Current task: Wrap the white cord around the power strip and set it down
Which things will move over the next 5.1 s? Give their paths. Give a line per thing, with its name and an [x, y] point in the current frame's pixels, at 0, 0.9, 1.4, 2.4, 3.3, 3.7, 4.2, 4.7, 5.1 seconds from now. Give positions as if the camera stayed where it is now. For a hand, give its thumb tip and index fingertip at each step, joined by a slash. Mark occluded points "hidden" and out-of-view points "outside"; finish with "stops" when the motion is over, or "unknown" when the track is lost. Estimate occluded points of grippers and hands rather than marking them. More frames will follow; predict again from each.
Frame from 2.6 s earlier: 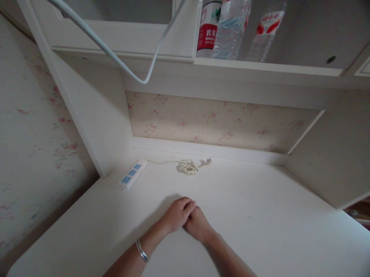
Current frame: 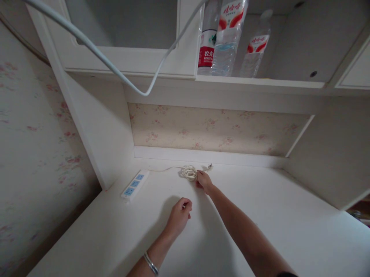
white power strip cord: hidden [199, 200] [195, 200] [191, 203] [200, 211] [193, 204] [193, 199] [201, 201] [203, 201]
left hand: [190, 203]/[192, 206] [196, 209]/[196, 196] [191, 204]/[186, 192] [193, 207]/[195, 195] [195, 206]/[195, 213] [188, 199]/[187, 204] [184, 194]/[184, 201] [190, 199]/[189, 205] [195, 202]/[196, 204]

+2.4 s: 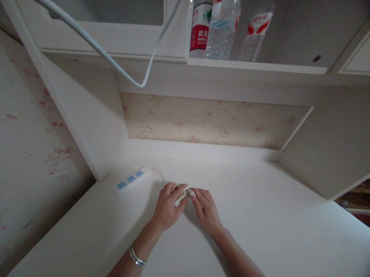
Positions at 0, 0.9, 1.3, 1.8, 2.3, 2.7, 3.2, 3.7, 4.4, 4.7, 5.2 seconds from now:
white power strip cord: [183, 193] [191, 201] [185, 194] [185, 190] [193, 191] [195, 192] [194, 188] [192, 196] [190, 200] [187, 203] [189, 198]
left hand: [186, 197]/[188, 186] [187, 196]/[187, 203] [181, 189]/[181, 195] [177, 185]/[177, 191] [182, 189]/[182, 195] [187, 193]/[189, 194] [187, 194]/[188, 193] [187, 196]/[183, 204] [179, 185]/[179, 196] [179, 186]/[179, 190] [179, 186]/[179, 191]
right hand: [194, 199]/[190, 190] [192, 209]/[190, 200] [192, 204]/[187, 199] [198, 191]/[195, 190] [208, 183]/[206, 188] [209, 183]/[209, 185] [207, 186]/[207, 183] [196, 197]/[198, 196] [204, 187]/[204, 195] [198, 198]/[199, 203] [215, 185]/[210, 194]

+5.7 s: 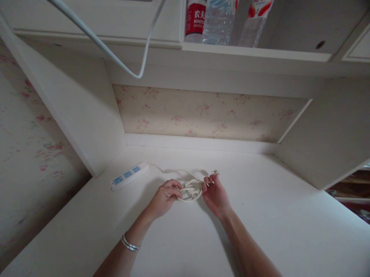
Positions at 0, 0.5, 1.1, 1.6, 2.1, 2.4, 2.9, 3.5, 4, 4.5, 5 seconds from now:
white power strip cord: [190, 190] [191, 196] [188, 197] [186, 196] [187, 200] [182, 197] [184, 196] [183, 203] [182, 202] [182, 203] [182, 193]
left hand: [180, 196]/[184, 201] [187, 190]/[184, 193] [185, 192]/[190, 186] [180, 183]/[185, 181] [183, 187]/[186, 182] [177, 183]/[179, 179] [179, 184]/[181, 180] [183, 191]/[186, 187] [184, 190]/[186, 186] [184, 191]/[188, 186] [175, 185]/[178, 174]
right hand: [216, 174]/[211, 181] [209, 177]/[202, 177] [218, 173]/[216, 174] [211, 176]/[207, 176] [194, 187]/[192, 178] [202, 182]/[197, 176] [200, 184]/[200, 178] [192, 191]/[190, 187] [191, 194]/[190, 189] [191, 194]/[188, 189] [179, 211]/[185, 190]

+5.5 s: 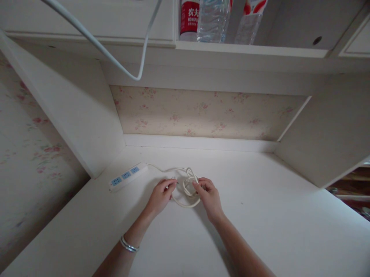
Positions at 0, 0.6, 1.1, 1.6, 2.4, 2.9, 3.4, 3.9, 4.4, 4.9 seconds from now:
white power strip cord: [188, 187] [196, 183] [192, 184] [192, 182] [191, 179] [182, 184] [185, 188] [176, 183] [184, 182] [184, 184]
left hand: [175, 183]/[178, 180] [181, 190]/[177, 193] [174, 183]/[174, 190] [162, 176]/[163, 182] [179, 188]/[178, 197] [178, 186]/[180, 197] [181, 190]/[182, 196] [166, 182]/[169, 177] [169, 182]/[173, 178] [175, 198]/[186, 199]
right hand: [196, 183]/[196, 187] [212, 176]/[206, 176] [199, 182]/[202, 173] [201, 180]/[200, 176] [194, 188]/[189, 183] [186, 194]/[182, 183] [191, 192]/[191, 188] [205, 180]/[204, 183] [221, 174]/[217, 182] [228, 172]/[225, 175]

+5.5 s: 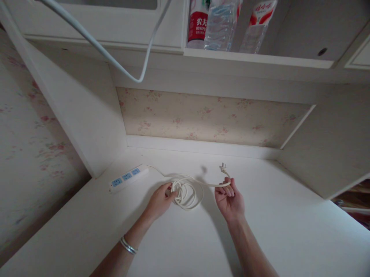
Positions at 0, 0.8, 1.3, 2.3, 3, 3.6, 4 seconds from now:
left hand: [176, 192]/[176, 187] [178, 189]/[180, 193] [181, 194]/[184, 193] [180, 191]/[179, 200] [181, 189]/[182, 195] [178, 187]/[179, 191] [176, 188]/[177, 186]
right hand: [231, 179]/[232, 185] [206, 183]/[203, 183] [212, 181]/[207, 183] [209, 185]/[202, 186] [198, 188]/[191, 185] [218, 181]/[217, 183] [221, 178]/[218, 177]

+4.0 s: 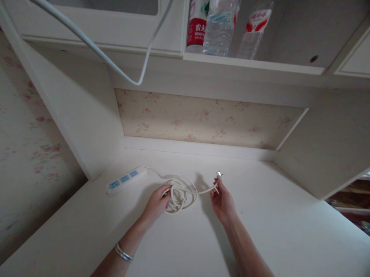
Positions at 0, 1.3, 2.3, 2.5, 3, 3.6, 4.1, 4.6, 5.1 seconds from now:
left hand: [174, 191]/[176, 189] [181, 200]/[184, 204] [176, 194]/[176, 201] [174, 194]/[176, 199] [178, 195]/[175, 205] [166, 183]/[165, 191] [168, 185]/[168, 191] [164, 183]/[164, 186] [172, 187]/[173, 186]
right hand: [219, 179]/[216, 179] [186, 198]/[184, 192] [186, 198]/[182, 198] [186, 198]/[182, 199] [189, 195]/[186, 195] [199, 188]/[195, 188] unknown

